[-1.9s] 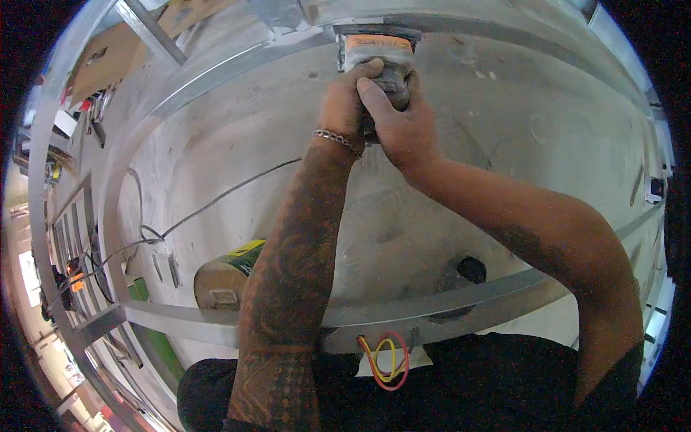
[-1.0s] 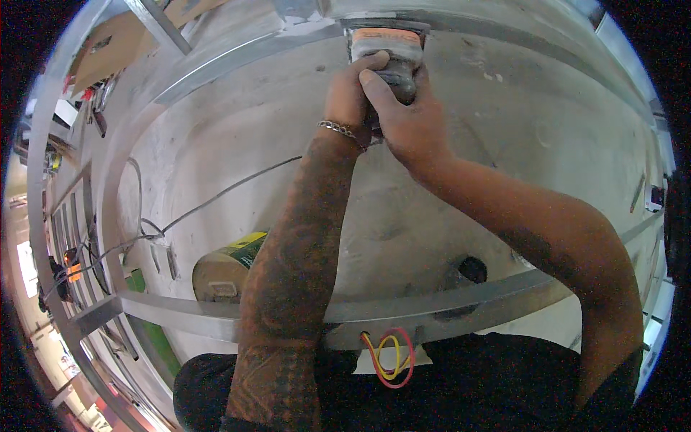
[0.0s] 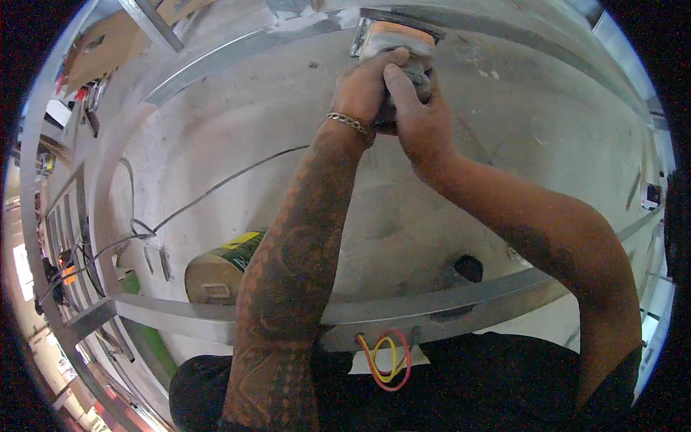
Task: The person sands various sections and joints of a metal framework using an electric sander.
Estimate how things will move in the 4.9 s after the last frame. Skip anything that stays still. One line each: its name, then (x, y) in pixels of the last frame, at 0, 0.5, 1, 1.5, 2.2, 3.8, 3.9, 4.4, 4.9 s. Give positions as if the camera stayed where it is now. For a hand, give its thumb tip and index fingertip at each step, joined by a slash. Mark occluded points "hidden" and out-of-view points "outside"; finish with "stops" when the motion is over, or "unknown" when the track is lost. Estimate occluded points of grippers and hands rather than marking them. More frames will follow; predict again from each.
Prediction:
orange and grey electric sander: (401, 53) (390, 50) (376, 49) (387, 49) (385, 48) (391, 55) (390, 49) (372, 56) (359, 54)
left hand: (398, 49)/(409, 59) (383, 48)/(400, 53) (367, 43)/(389, 44) (378, 42)/(396, 49) (376, 39)/(395, 46) (393, 52)/(405, 65) (396, 48)/(406, 54) (362, 53)/(379, 56) (347, 52)/(368, 54)
right hand: (384, 68)/(399, 57) (370, 72)/(390, 59) (348, 73)/(398, 53) (368, 70)/(394, 55) (356, 66)/(400, 54) (381, 71)/(392, 62) (383, 68)/(392, 60) (353, 77)/(382, 58) (343, 82)/(370, 59)

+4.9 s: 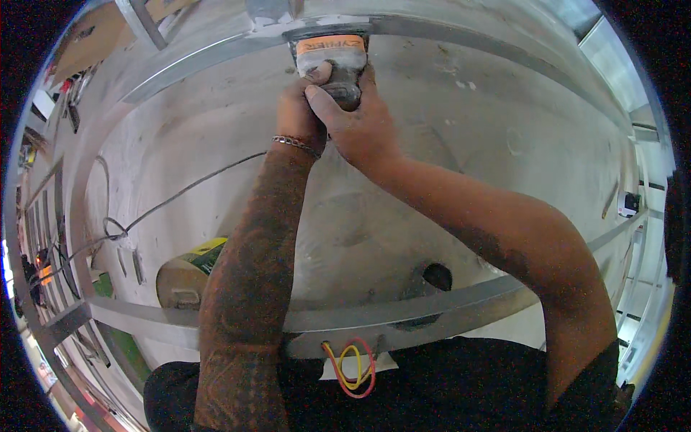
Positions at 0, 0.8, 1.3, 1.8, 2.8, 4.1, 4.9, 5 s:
orange and grey electric sander: (333, 63) (331, 67) (347, 63) (379, 64) (345, 68) (359, 68) (355, 69) (353, 70)
left hand: (320, 60)/(342, 62) (318, 64)/(336, 64) (340, 60)/(350, 68) (387, 61)/(390, 71) (334, 61)/(348, 68) (358, 60)/(364, 73) (355, 64)/(361, 70) (350, 65)/(358, 70)
right hand: (313, 91)/(343, 67) (309, 94)/(349, 70) (329, 86)/(354, 69) (374, 80)/(378, 69) (327, 91)/(357, 77) (340, 87)/(370, 74) (337, 87)/(362, 75) (340, 86)/(357, 79)

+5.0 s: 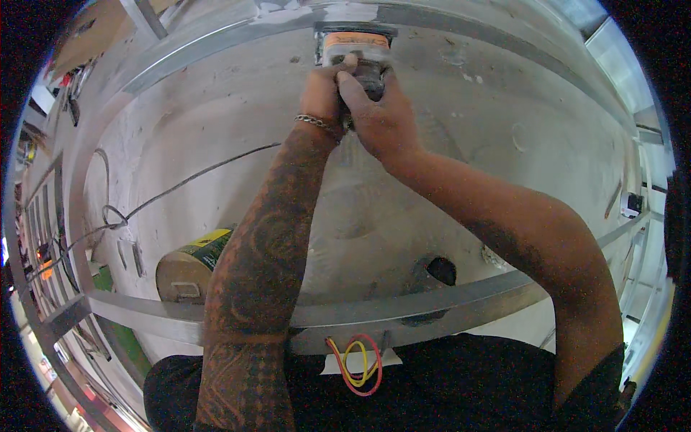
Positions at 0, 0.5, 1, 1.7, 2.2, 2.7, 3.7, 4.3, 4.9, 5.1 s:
orange and grey electric sander: (358, 58) (357, 59) (368, 58) (362, 55) (356, 54) (350, 56) (342, 42) (344, 48) (335, 45) (337, 45)
left hand: (355, 53)/(364, 59) (349, 50)/(359, 55) (368, 50)/(370, 62) (354, 42)/(367, 53) (344, 44)/(362, 46) (336, 48)/(357, 49) (321, 31)/(346, 30) (326, 30)/(357, 36) (308, 37)/(331, 35) (313, 34)/(335, 33)
right hand: (345, 74)/(362, 68) (340, 77)/(361, 70) (346, 72)/(369, 64) (347, 74)/(368, 66) (338, 77)/(376, 61) (326, 90)/(389, 53) (317, 75)/(379, 47) (325, 75)/(387, 51) (309, 80)/(368, 48) (312, 73)/(377, 45)

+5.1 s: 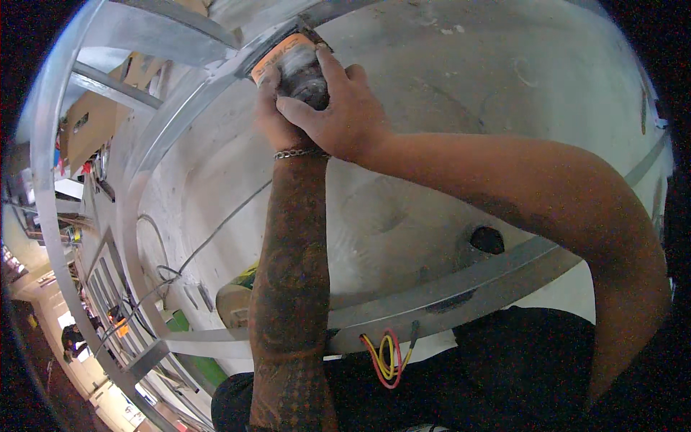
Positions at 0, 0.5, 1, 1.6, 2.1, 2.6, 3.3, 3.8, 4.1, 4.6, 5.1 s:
orange and grey electric sander: (294, 66) (292, 60) (305, 56) (328, 54) (346, 46) (339, 44) stops
left hand: (268, 67)/(290, 54) (262, 63)/(287, 50) (279, 55)/(306, 46) (314, 47)/(331, 60) (351, 36)/(342, 54) (342, 36)/(327, 54) (342, 31)/(329, 48) (341, 35)/(331, 51) (339, 35)/(325, 53) (342, 36)/(332, 51) (340, 33)/(324, 52)
right hand: (280, 103)/(332, 48) (280, 101)/(329, 44) (287, 93)/(340, 43) (321, 67)/(343, 46) (362, 39)/(347, 47) (352, 38)/(345, 48) (351, 39)/(348, 50) (345, 40)/(338, 51) (348, 41)/(341, 50) (351, 41)/(345, 49) (351, 37)/(336, 45)

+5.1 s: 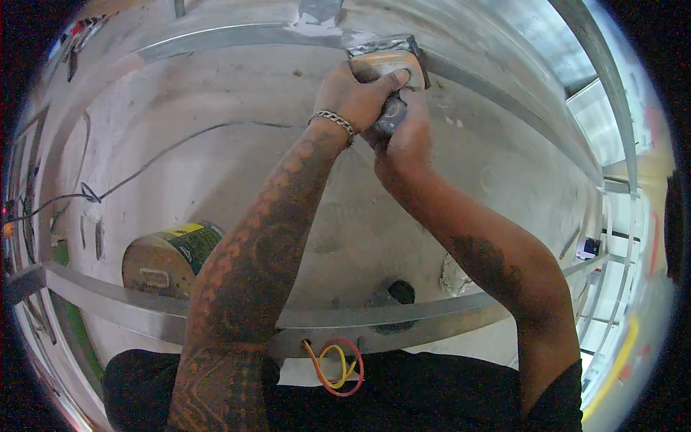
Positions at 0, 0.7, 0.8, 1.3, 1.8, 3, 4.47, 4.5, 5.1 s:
right hand: (409, 83)/(387, 78) (409, 83)/(389, 79) (414, 80)/(394, 74) (412, 86)/(393, 80) (412, 81)/(393, 74) (407, 88)/(388, 84) (413, 92)/(396, 87) stops

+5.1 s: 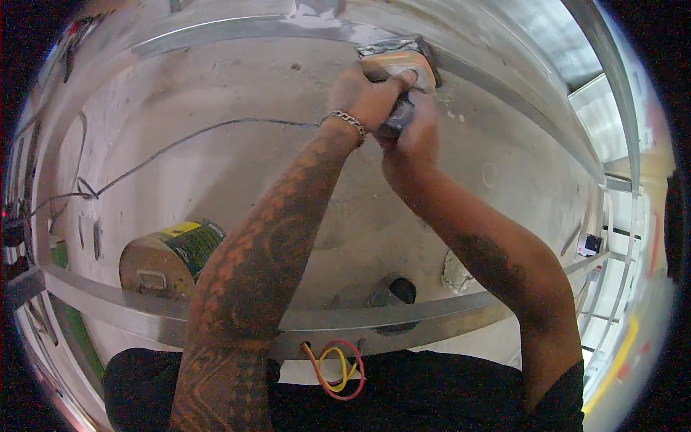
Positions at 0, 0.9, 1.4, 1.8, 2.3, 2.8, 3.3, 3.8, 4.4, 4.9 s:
orange and grey electric sander: (399, 81) (400, 75) (421, 75) (409, 70) (399, 66) (411, 77) (410, 76) (416, 71) (421, 72) (422, 69)
left hand: (413, 78)/(375, 77) (414, 71)/(382, 73) (439, 73)/(409, 69) (428, 67)/(393, 64) (421, 65)/(385, 64) (431, 86)/(395, 86) (423, 82)/(382, 85) (411, 81)/(389, 81) (399, 107)/(380, 65) (404, 104)/(388, 66)
right hand: (416, 86)/(398, 82) (417, 81)/(400, 75) (423, 84)/(418, 78) (429, 76)/(409, 71) (423, 76)/(403, 71) (434, 84)/(411, 77) (429, 90)/(401, 81) (422, 83)/(397, 81) (431, 78)/(401, 77) (437, 79)/(403, 75)

